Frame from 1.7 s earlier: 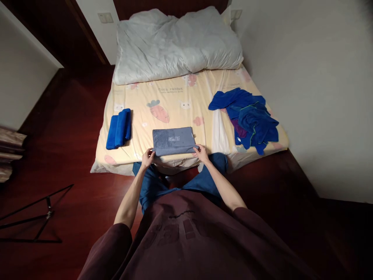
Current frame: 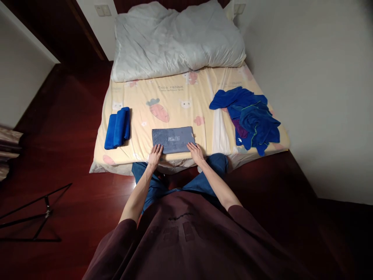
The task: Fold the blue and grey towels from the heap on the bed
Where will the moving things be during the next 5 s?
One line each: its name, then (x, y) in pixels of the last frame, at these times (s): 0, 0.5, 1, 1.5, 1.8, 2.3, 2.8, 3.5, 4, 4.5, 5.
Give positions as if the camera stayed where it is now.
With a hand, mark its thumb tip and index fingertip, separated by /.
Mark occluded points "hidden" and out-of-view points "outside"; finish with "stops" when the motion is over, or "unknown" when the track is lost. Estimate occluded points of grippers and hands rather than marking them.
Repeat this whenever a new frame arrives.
grey towel: (173, 140) (174, 146) (174, 145) (173, 146) (173, 146) (174, 145) (173, 145) (174, 152) (174, 149) stops
left hand: (159, 153)/(164, 146) (156, 164)/(162, 154) (154, 158)/(155, 151) (155, 154)/(153, 151) (158, 159)/(159, 152) (159, 159)/(162, 150) (156, 156)/(161, 148) (153, 163)/(158, 154) (153, 156)/(153, 152) (152, 151)/(151, 147) (170, 152)/(171, 144)
right hand: (192, 151)/(185, 145) (194, 158)/(187, 153) (195, 154)/(192, 148) (193, 148)/(194, 145) (193, 154)/(189, 149) (192, 154)/(187, 146) (193, 152)/(188, 144) (196, 159)/(190, 151) (195, 151)/(195, 145) (194, 145)/(193, 141) (178, 152)/(175, 144)

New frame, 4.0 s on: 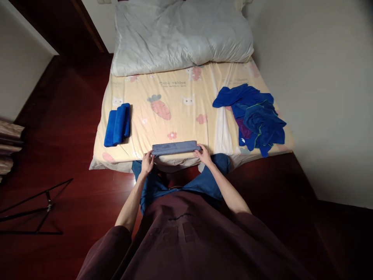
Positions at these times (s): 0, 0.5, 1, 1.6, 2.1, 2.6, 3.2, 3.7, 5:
grey towel: (175, 148) (175, 147) (175, 146) (174, 147) (175, 147) (174, 146) (136, 126) (119, 126) (131, 121)
left hand: (154, 155)/(153, 150) (153, 149)/(151, 145) (171, 151)/(172, 143) (163, 155)/(162, 149) (159, 148)/(159, 152) (158, 142)/(159, 143) (127, 117)/(129, 111) (110, 119)/(112, 114) (144, 140)/(145, 137)
right hand: (196, 150)/(196, 144) (195, 144)/(195, 140) (179, 151)/(176, 143) (191, 145)/(187, 141) (191, 148)/(187, 141) (190, 151)/(189, 147) (152, 144)/(150, 138) (132, 143)/(132, 138) (149, 150)/(152, 140)

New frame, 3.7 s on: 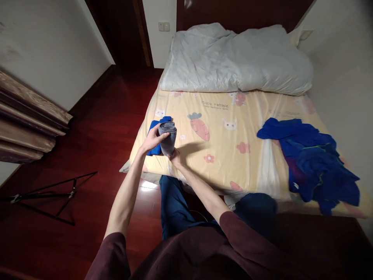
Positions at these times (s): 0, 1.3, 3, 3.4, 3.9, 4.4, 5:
grey towel: (168, 138) (179, 135) (174, 136) stops
blue towel with green trim: (320, 166) (320, 166) (326, 162) (256, 171) (211, 179) (206, 180) (200, 187)
left hand: (171, 134)/(169, 128) (185, 157)/(187, 154) (203, 202)/(204, 200) (218, 194)/(209, 181) (193, 204)/(186, 193) (179, 204)/(176, 199) (177, 217)/(177, 211)
right hand: (168, 155)/(169, 150) (185, 167)/(189, 156) (298, 165)/(300, 158) (227, 176)/(223, 171) (209, 202)/(205, 194) (213, 191)/(210, 183) (214, 178)/(213, 178)

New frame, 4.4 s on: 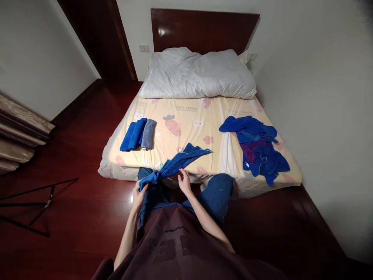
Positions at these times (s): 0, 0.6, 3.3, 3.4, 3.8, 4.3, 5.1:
blue towel with green trim: (174, 164) (165, 170) (116, 190) (117, 185) (106, 191) (102, 192) (118, 180)
left hand: (148, 182)/(147, 181) (146, 194)/(148, 191) unknown
right hand: (180, 174)/(179, 168) (180, 163)/(180, 163) (148, 198)/(145, 196) (146, 196)/(141, 192) (140, 197)/(137, 192) (141, 200)/(138, 201) (183, 209)/(182, 210)

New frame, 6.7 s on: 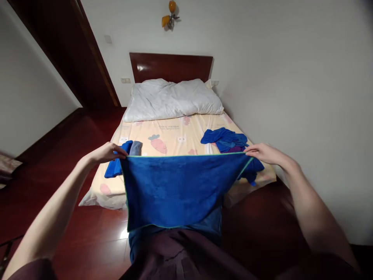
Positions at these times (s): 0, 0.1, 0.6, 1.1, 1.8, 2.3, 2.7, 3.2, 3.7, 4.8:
blue towel with green trim: (178, 189) (180, 183) (182, 125) (177, 156) (178, 162) (177, 165) (176, 165) (177, 162) (176, 162) (178, 160)
left hand: (126, 158)/(127, 157) (132, 147)/(133, 147) (129, 115)/(132, 113) (143, 176)/(147, 176) (142, 185)/(144, 187) (173, 161)/(172, 155) (156, 148)/(152, 144) (171, 152)/(169, 147) (177, 158)/(177, 153) (177, 170)/(176, 163)
right hand: (245, 151)/(246, 152) (237, 147)/(236, 147) (238, 116)/(235, 113) (213, 168)/(210, 169) (217, 180)/(213, 180) (176, 158)/(176, 153) (196, 147)/(199, 144) (182, 153)/(183, 147) (177, 159)/(177, 153) (176, 168)/(176, 163)

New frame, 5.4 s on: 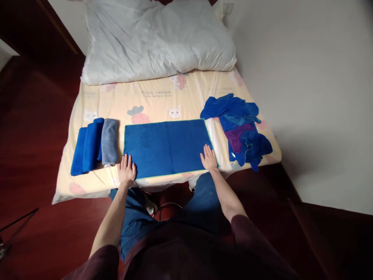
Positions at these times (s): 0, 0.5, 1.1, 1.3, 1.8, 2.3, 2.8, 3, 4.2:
left hand: (135, 164)/(130, 155) (133, 165)/(128, 156) (123, 197)/(117, 188) (125, 199)/(119, 192) (125, 200)/(119, 192) (124, 200)/(119, 193) (137, 165)/(141, 164) (154, 134)/(158, 134) (164, 118)/(166, 116)
right hand: (201, 153)/(204, 146) (205, 154)/(207, 146) (211, 167)/(211, 159) (209, 177)/(208, 170) (176, 189)/(175, 180) (168, 185)/(171, 173) (169, 182)/(170, 172) (169, 178)/(169, 173) (171, 174)/(173, 178)

